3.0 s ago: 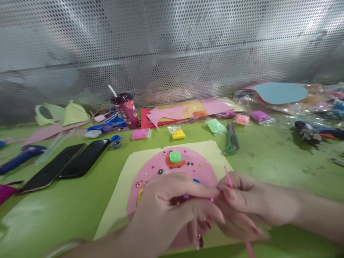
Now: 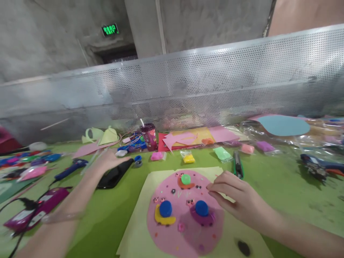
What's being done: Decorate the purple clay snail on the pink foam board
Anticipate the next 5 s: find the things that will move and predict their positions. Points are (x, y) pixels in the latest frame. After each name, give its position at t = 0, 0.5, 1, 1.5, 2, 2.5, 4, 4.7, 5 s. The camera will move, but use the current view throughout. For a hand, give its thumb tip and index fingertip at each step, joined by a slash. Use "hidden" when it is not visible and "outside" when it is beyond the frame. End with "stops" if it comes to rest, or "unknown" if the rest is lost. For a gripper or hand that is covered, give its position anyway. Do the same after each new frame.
right hand: (214, 191)/(207, 192) (211, 189)/(206, 191) (210, 185)/(210, 187) (201, 169)/(195, 169) (200, 178)/(196, 179) (200, 182)/(197, 185) (199, 180)/(200, 184) (199, 179)/(200, 185) (200, 178)/(198, 183)

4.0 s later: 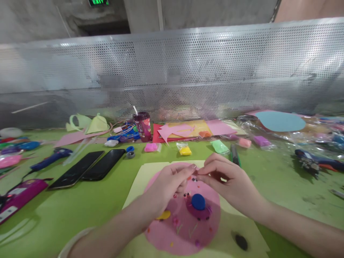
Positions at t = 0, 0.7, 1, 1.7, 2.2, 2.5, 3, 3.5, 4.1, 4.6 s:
left hand: (195, 164)/(191, 178) (196, 164)/(188, 181) (197, 167)/(197, 176) (196, 167)/(198, 171) (194, 164)/(195, 173) (193, 163)/(193, 173) (195, 167)/(197, 171) (189, 159)/(191, 173) (195, 177)/(191, 186) (195, 175)/(189, 187)
right hand: (199, 174)/(199, 178) (199, 174)/(200, 179) (200, 172)/(198, 177) (201, 170)/(196, 172) (200, 169)/(197, 173) (200, 169)/(197, 173) (199, 169)/(197, 173) (202, 166)/(199, 169) (215, 207)/(211, 219) (212, 205)/(211, 218)

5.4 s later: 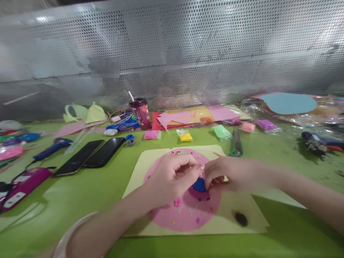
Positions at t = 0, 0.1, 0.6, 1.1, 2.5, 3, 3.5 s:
pink plastic sculpting tool: (218, 154) (218, 154) (218, 154) (218, 154) (218, 154) (226, 157) (225, 142)
left hand: (199, 167)/(192, 182) (199, 168)/(191, 183) (202, 210)/(188, 227) (209, 212)/(213, 210) unknown
right hand: (213, 186)/(210, 199) (212, 186)/(210, 198) (214, 185)/(214, 195) (211, 161)/(213, 169) (222, 153)/(223, 159) (235, 159)/(234, 166) (231, 146)/(232, 147)

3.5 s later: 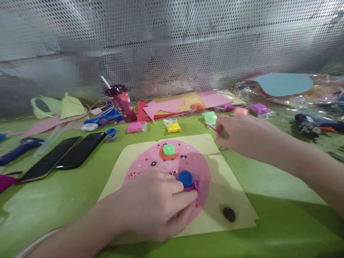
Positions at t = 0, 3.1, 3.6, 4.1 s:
pink plastic sculpting tool: (214, 130) (196, 151) (199, 152) (201, 153)
right hand: (222, 133)/(223, 134) (208, 166)/(206, 171) (209, 168)/(206, 173) (207, 172)/(203, 171)

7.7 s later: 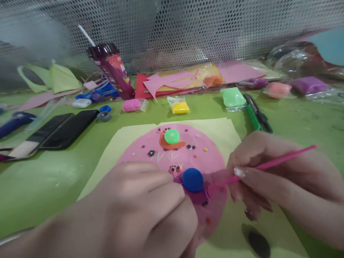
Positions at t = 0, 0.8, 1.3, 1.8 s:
pink plastic sculpting tool: (262, 167) (244, 159) (247, 165) (253, 171)
left hand: (188, 214)/(180, 220) (188, 212)/(183, 221) (188, 217)/(188, 216) (188, 222)/(191, 217)
right hand: (237, 166)/(247, 180) (226, 157)/(240, 170) (229, 164)/(249, 178) (233, 167)/(240, 186)

